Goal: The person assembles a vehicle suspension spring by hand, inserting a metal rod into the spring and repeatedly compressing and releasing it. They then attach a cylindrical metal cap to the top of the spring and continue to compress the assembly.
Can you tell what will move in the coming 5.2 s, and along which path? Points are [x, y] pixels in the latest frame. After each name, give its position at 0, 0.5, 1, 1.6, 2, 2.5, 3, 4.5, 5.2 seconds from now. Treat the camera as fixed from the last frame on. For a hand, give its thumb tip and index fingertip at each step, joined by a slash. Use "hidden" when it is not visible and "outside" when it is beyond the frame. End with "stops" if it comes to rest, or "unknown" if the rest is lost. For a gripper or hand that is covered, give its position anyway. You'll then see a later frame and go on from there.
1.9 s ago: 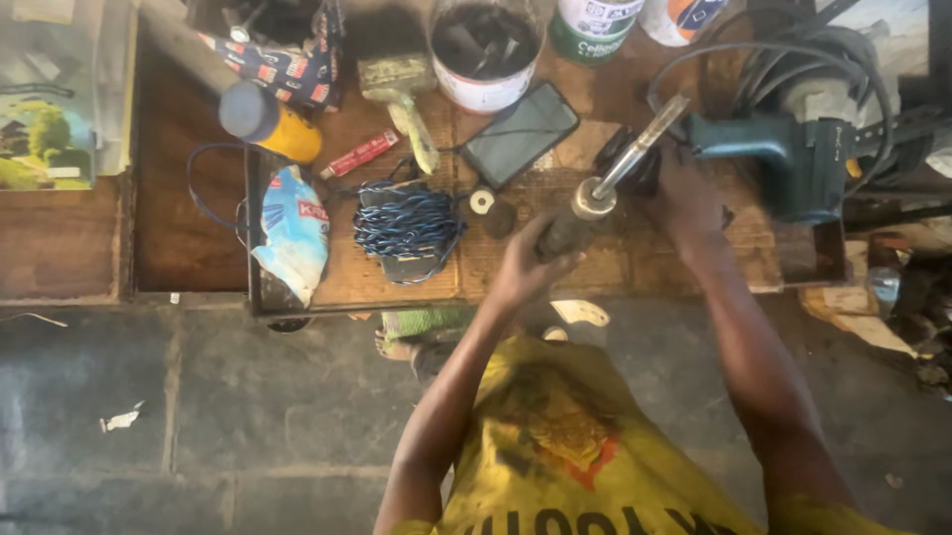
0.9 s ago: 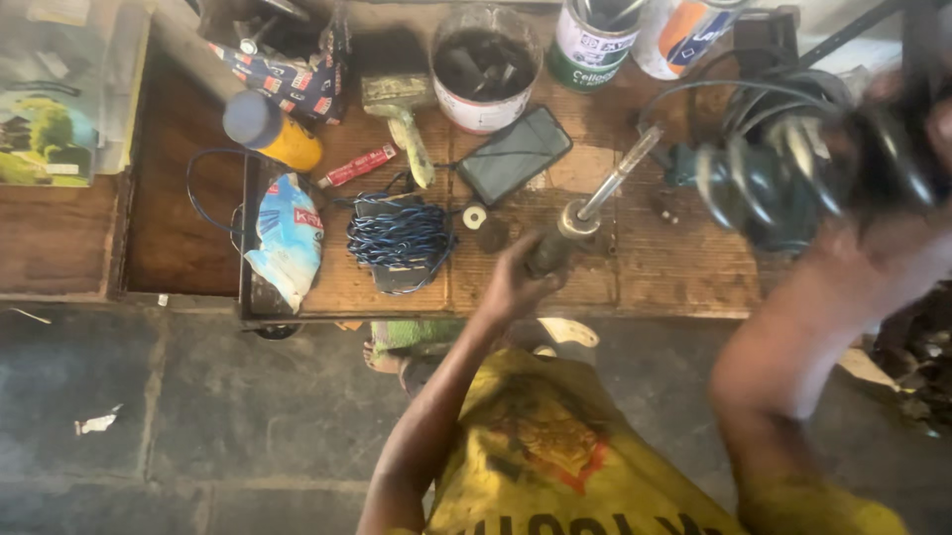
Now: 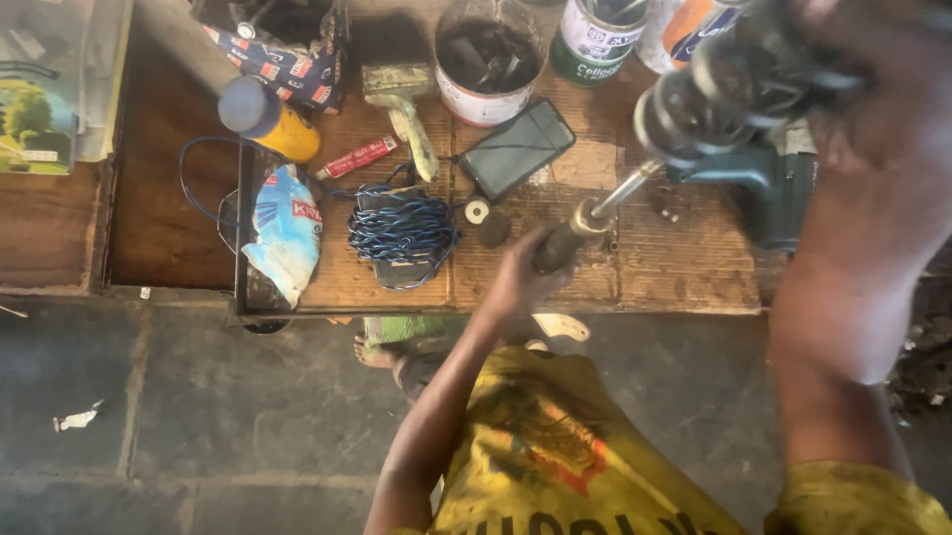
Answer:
shock absorber damper with chrome rod: [591, 218] [564, 241] [589, 203] [618, 221] [616, 207] [608, 222] [588, 214] [596, 214] [578, 225]
black steel coil spring: [736, 86] [699, 117] [602, 179] [604, 228] [603, 214] [594, 226] [577, 222] [580, 221] [569, 230]
left hand: [574, 275]/[567, 227] [567, 271]/[559, 222] [564, 268]/[557, 225] [549, 288]/[538, 183] [479, 244]/[536, 188] [586, 275]/[581, 213] [567, 268]/[570, 212] [570, 266]/[571, 208] [561, 273]/[550, 210]
right hand: [834, 69]/outside [657, 155]/[670, 58] [595, 213]/[611, 121] [598, 275]/[599, 181] [600, 253]/[597, 167] [635, 242]/[639, 147] [602, 244]/[596, 222] [652, 209]/[641, 151] [667, 173]/[687, 146]

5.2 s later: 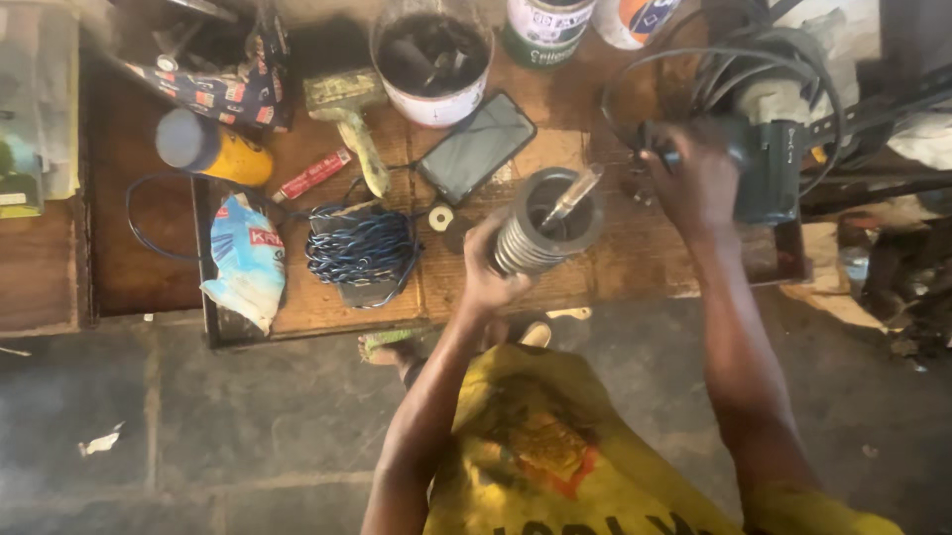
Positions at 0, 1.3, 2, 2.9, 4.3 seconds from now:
shock absorber damper with chrome rod: [550, 220] [526, 159] [542, 177] [551, 203] [503, 244]
black steel coil spring: [541, 226] [524, 185] [534, 203] [543, 217] [494, 251]
left hand: [536, 273]/[521, 207] [539, 247]/[512, 199] [547, 262]/[518, 203] [545, 270]/[521, 206] [506, 297]/[474, 233]
right hand: [644, 152]/[662, 121] [666, 90]/[664, 53] [603, 135]/[603, 92] [634, 132]/[625, 82] [508, 249]/[476, 186]

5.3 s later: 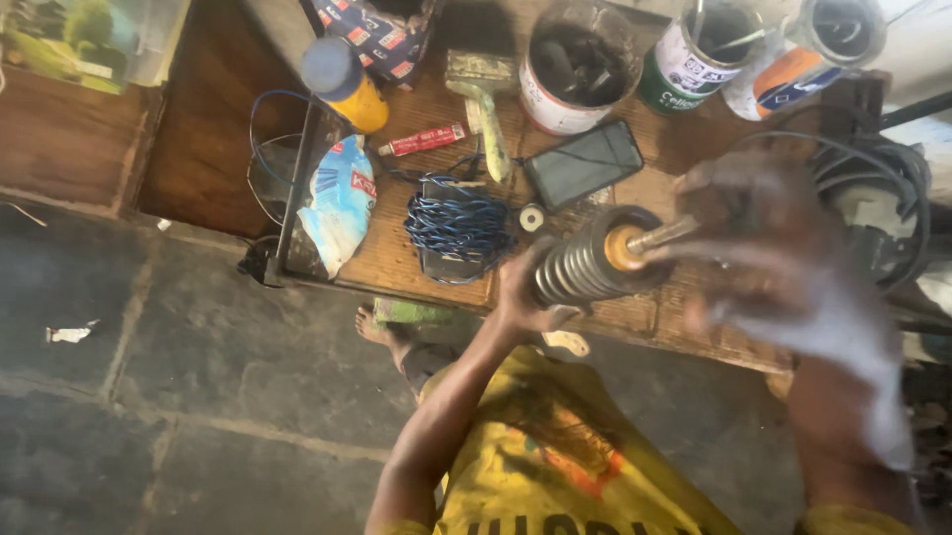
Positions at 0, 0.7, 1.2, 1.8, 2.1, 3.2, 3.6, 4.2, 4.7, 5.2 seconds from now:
shock absorber damper with chrome rod: [647, 241] [633, 225] [629, 236] [430, 288] [512, 279] [596, 276] [604, 263] [603, 248] [596, 260] [614, 244]
black steel coil spring: [592, 260] [590, 250] [592, 256] [473, 285] [515, 275] [572, 281] [579, 271] [572, 261] [571, 270] [576, 262]
orange rubber bump stop: [626, 247] [615, 237] [607, 246] [453, 287] [516, 277] [581, 277] [587, 268] [588, 254] [588, 262] hidden
cream round spacer washer: [531, 218] [531, 218] [531, 218] [531, 218] [531, 218] [631, 194] [674, 184] [677, 261] [673, 269] [598, 253]
dark cylindrical cap: hidden hidden hidden [545, 232] [576, 239] hidden hidden hidden hidden hidden
left hand: [589, 307]/[568, 241] [582, 304]/[561, 235] [583, 306]/[563, 238] [566, 313]/[552, 262] [568, 301]/[557, 256] [572, 316]/[548, 250] [573, 319]/[552, 241] [576, 320]/[555, 235] [579, 324]/[555, 237] [572, 318]/[552, 238]
right hand: [682, 315]/[669, 257] [674, 329]/[657, 256] [682, 310]/[650, 265] [536, 250]/[547, 212] [560, 247]/[568, 222] [540, 249]/[528, 205] [659, 203]/[681, 172] [646, 292]/[685, 254] [662, 309]/[676, 248] [727, 280]/[765, 181]

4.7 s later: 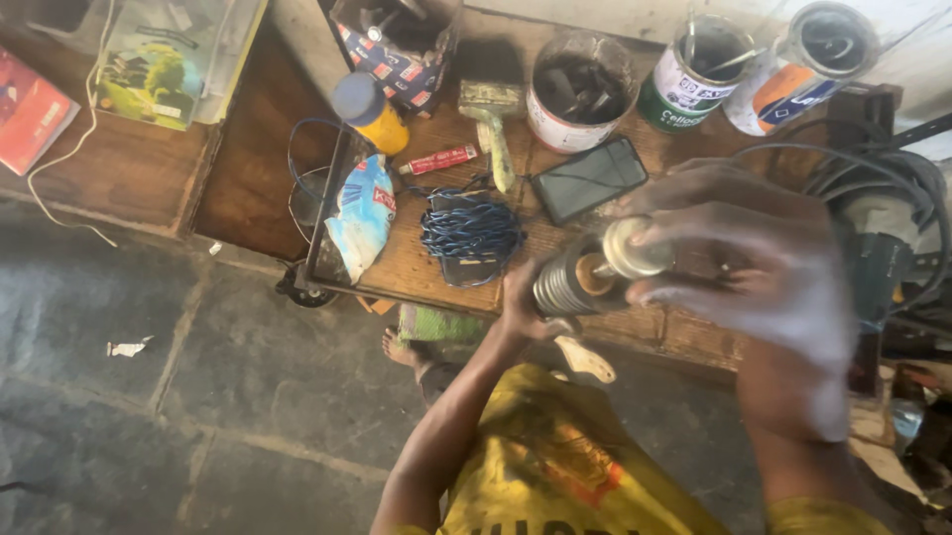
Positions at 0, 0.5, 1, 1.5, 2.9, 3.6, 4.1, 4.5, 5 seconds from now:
shock absorber damper with chrome rod: [601, 272] [618, 257] [607, 250] [590, 252] [613, 238] [542, 183] [581, 191] [601, 200] [619, 213]
black steel coil spring: [577, 281] [582, 275] [583, 268] [570, 269] [575, 266] [541, 234] [564, 235] [577, 244] [585, 248]
cream round spacer washer: [637, 247] [601, 263] [598, 256] [583, 258] [591, 258] [545, 212] [575, 219] [589, 225] [602, 236]
dark cylindrical cap: hidden hidden hidden [657, 257] [604, 244] [542, 199] [577, 204] [596, 212] [610, 223]
small metal nut: [732, 265] [732, 265] [732, 265] [732, 265] hidden [729, 269] [653, 173] [628, 174] [639, 203]
left hand: [585, 333]/[563, 251] [579, 327]/[560, 252] [580, 316]/[558, 263] [570, 316]/[556, 251] [579, 317]/[560, 251] [561, 287]/[539, 235] [570, 292]/[552, 234] [578, 290]/[560, 235] [586, 300]/[562, 234]
right hand: [641, 294]/[649, 237] [699, 267]/[725, 176] [640, 278]/[633, 244] [643, 276]/[643, 247] [736, 260]/[747, 158] [716, 274]/[726, 250] [660, 186]/[648, 161] [628, 196]/[634, 166] [640, 227]/[639, 145]

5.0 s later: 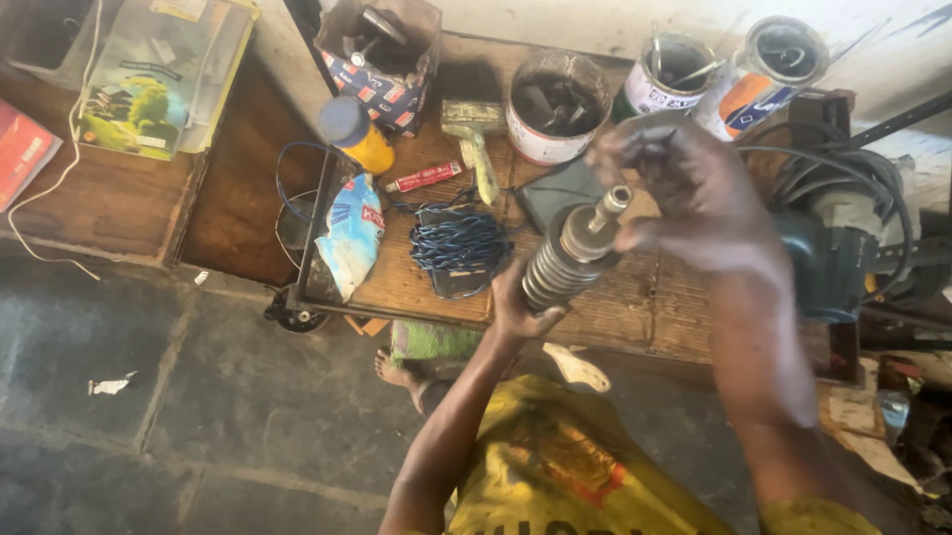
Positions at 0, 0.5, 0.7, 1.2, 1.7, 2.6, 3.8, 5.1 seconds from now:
shock absorber damper with chrome rod: [598, 223] [596, 221] [599, 224] [596, 229] [601, 230] [625, 229] [623, 243] hidden
black steel coil spring: [568, 257] [567, 257] [570, 257] [569, 259] [572, 260] [586, 260] [592, 251] [618, 221]
cream round spacer washer: [583, 244] [582, 243] [585, 245] [583, 247] [585, 247] [604, 246] hidden hidden
dark cylindrical cap: [591, 232] [589, 231] [592, 233] [590, 237] [593, 236] [615, 236] [628, 236] hidden
small metal nut: [619, 198] [615, 195] [623, 200] [618, 206] [626, 204] [617, 210] [635, 230] hidden
left hand: [571, 306]/[545, 245] [570, 303]/[547, 247] [571, 304]/[547, 246] [569, 305]/[549, 250] [571, 305]/[548, 249] [575, 307]/[554, 249] [583, 321]/[560, 246] [599, 306]/[570, 217]
right hand: [620, 226]/[614, 150] [626, 208]/[606, 171] [619, 224]/[606, 167] [640, 224]/[593, 196] [613, 221]/[604, 184] [633, 216]/[636, 131] [672, 219]/[593, 184] [709, 212]/[619, 145]

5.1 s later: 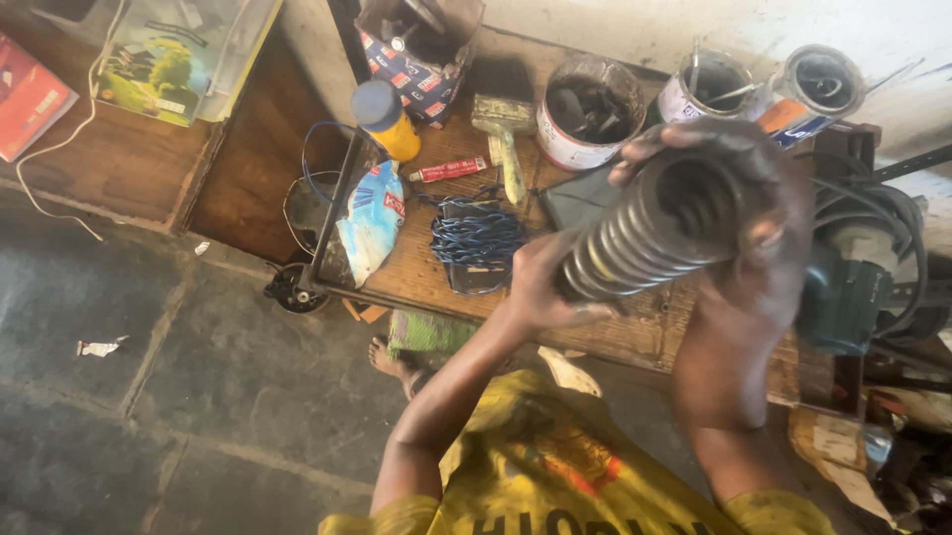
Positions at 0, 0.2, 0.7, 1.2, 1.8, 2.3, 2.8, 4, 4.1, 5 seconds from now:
black steel coil spring: [654, 227] [655, 227] [663, 222] [665, 199] [670, 180] [667, 177] [667, 176] [688, 166] [680, 173] [613, 218]
left hand: [618, 312]/[596, 221] [619, 307]/[599, 220] [622, 306]/[599, 217] [625, 298]/[603, 211] [627, 282]/[613, 198] [630, 282]/[602, 199] [634, 286]/[610, 194] [639, 285]/[619, 200] [635, 281]/[618, 194] [598, 298]/[580, 229]
right hand: [770, 224]/[675, 150] [772, 222]/[680, 139] [786, 219]/[687, 139] [795, 184]/[714, 109] [789, 170]/[773, 100] [837, 164]/[752, 86] [851, 170]/[721, 95] [872, 168]/[758, 76] [872, 171]/[759, 82] [709, 199]/[644, 148]

